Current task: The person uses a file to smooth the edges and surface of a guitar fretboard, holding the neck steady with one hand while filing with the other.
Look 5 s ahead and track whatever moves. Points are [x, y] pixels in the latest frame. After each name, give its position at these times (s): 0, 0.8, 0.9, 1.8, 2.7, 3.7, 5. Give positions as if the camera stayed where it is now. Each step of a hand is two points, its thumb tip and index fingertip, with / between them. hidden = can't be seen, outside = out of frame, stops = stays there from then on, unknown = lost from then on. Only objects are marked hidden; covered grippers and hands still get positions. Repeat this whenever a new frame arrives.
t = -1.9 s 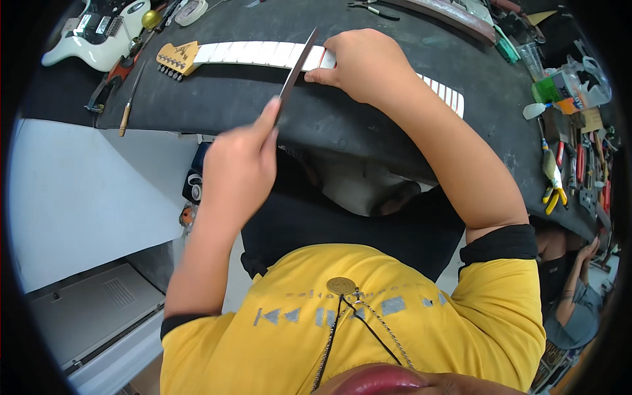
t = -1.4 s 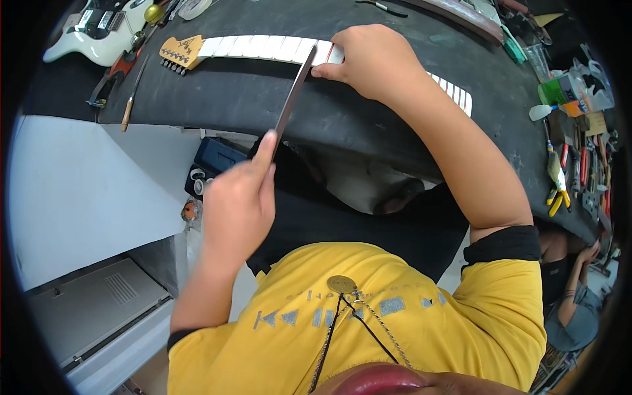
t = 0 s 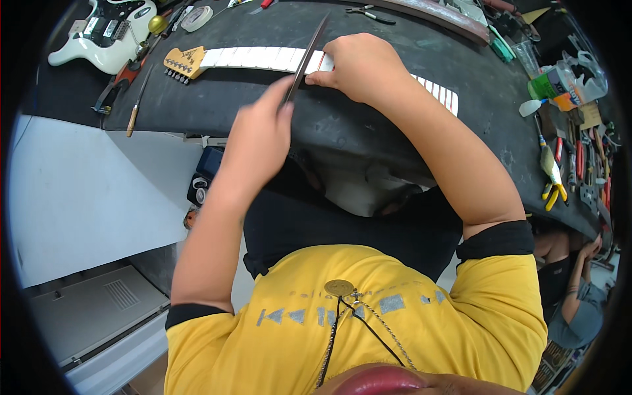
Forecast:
long metal file: [305, 63] [291, 105] [303, 64] [281, 131] [307, 51] [267, 149] [310, 59]
left hand: [284, 111]/[289, 84] [271, 160]/[277, 127] [285, 107]/[291, 80] [261, 186]/[265, 152] [283, 93]/[288, 68] [247, 214]/[250, 181] [291, 99]/[295, 75]

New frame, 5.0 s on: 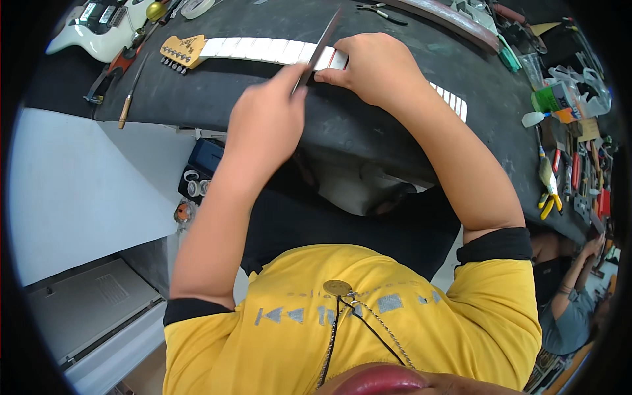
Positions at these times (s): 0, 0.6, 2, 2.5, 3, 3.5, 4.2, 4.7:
long metal file: [316, 55] [306, 77] [298, 83] [284, 119] [283, 124] [298, 98] [287, 123] [291, 114]
left hand: [295, 97]/[300, 72] [281, 133]/[288, 103] [273, 137]/[279, 107] [262, 178]/[269, 145] [263, 180]/[270, 149] [278, 152]/[283, 122] [265, 183]/[269, 146] [272, 168]/[278, 132]

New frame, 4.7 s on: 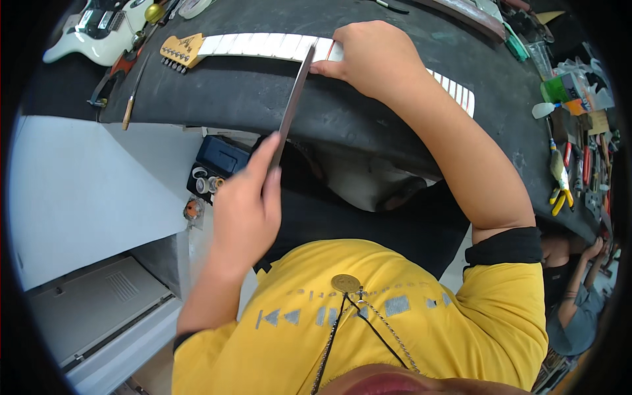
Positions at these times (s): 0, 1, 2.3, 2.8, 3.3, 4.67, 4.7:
long metal file: [291, 107] [314, 45] [278, 129] [174, 57] [192, 60] stops
guitar neck with white taped fretboard: [323, 49] [322, 47] [321, 52] [311, 50] stops
left hand: [274, 163]/[278, 126] [290, 93]/[294, 64] [259, 195]/[260, 158] [198, 79]/[182, 62] [203, 75]/[188, 59] stops
right hand: [313, 68]/[346, 50] [317, 67]/[351, 59] [316, 69]/[349, 61] [328, 74]/[351, 53] [333, 70]/[350, 52] [340, 75]/[359, 55] [340, 74]/[359, 56]

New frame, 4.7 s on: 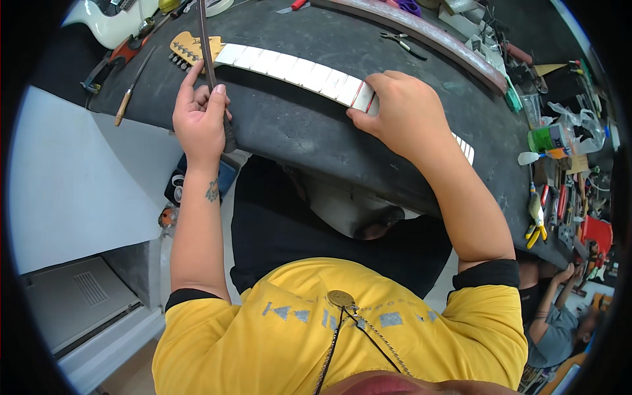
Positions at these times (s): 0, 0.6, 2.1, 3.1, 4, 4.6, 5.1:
long metal file: [208, 61] [253, 70] [292, 99] [310, 75] [295, 104] [281, 141] [328, 62]
left hand: [222, 86]/[206, 64] [239, 129]/[234, 95] [263, 149]/[270, 117] [278, 119]/[287, 89] [263, 161]/[270, 130] [251, 212]/[257, 176] [293, 106]/[302, 77]
right hand: [357, 111]/[377, 96] [348, 93]/[376, 76] [336, 97]/[356, 85] [333, 90]/[352, 72] [335, 97]/[352, 80] [340, 96]/[362, 75] [336, 105]/[364, 98]

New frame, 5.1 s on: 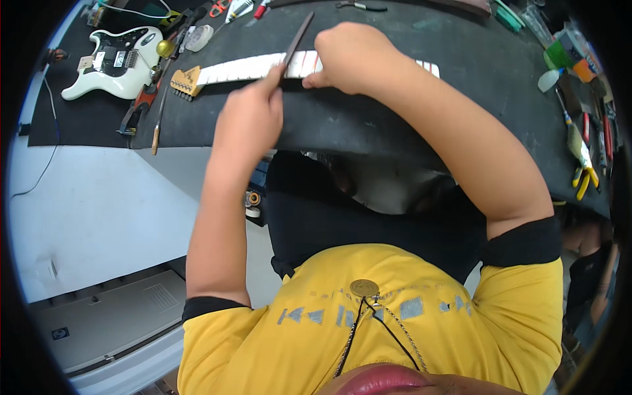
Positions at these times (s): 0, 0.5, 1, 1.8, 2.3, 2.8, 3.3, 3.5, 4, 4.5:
long metal file: [292, 51] [292, 51] [292, 53] [276, 117] [276, 109] [282, 95] [288, 83] [279, 107] [279, 111] [279, 121]
left hand: [275, 98]/[278, 72] [276, 97]/[281, 65] [277, 103]/[280, 72] [268, 174]/[267, 137] [268, 164]/[267, 130] [270, 147]/[270, 110] [272, 139]/[273, 104] [267, 165]/[267, 127] [267, 168]/[268, 131] [270, 172]/[269, 135]

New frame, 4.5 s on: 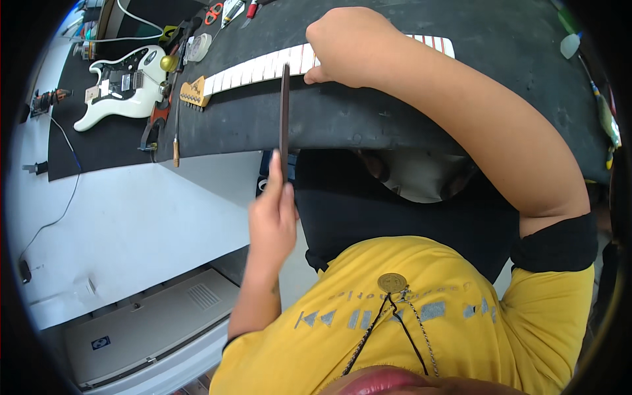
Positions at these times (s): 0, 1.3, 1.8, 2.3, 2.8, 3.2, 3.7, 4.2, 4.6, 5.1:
long metal file: [284, 121] [287, 47] [287, 44] [286, 58] [286, 69] [286, 117] [283, 137] [286, 120] [286, 96] [290, 117]
left hand: [284, 175]/[277, 137] [284, 91]/[279, 62] [281, 98]/[278, 70] [281, 109]/[278, 78] [282, 122]/[278, 91] [282, 173]/[277, 137] [280, 196]/[272, 161] [280, 184]/[275, 152] [284, 152]/[281, 123] [283, 176]/[280, 142]
right hand: [317, 77]/[335, 55] [315, 73]/[333, 53] [316, 73]/[332, 52] [318, 75]/[338, 54] [317, 74]/[335, 53] [315, 74]/[345, 55] [315, 76]/[347, 55] [323, 76]/[347, 55] [324, 77]/[350, 55] [327, 72]/[354, 51]

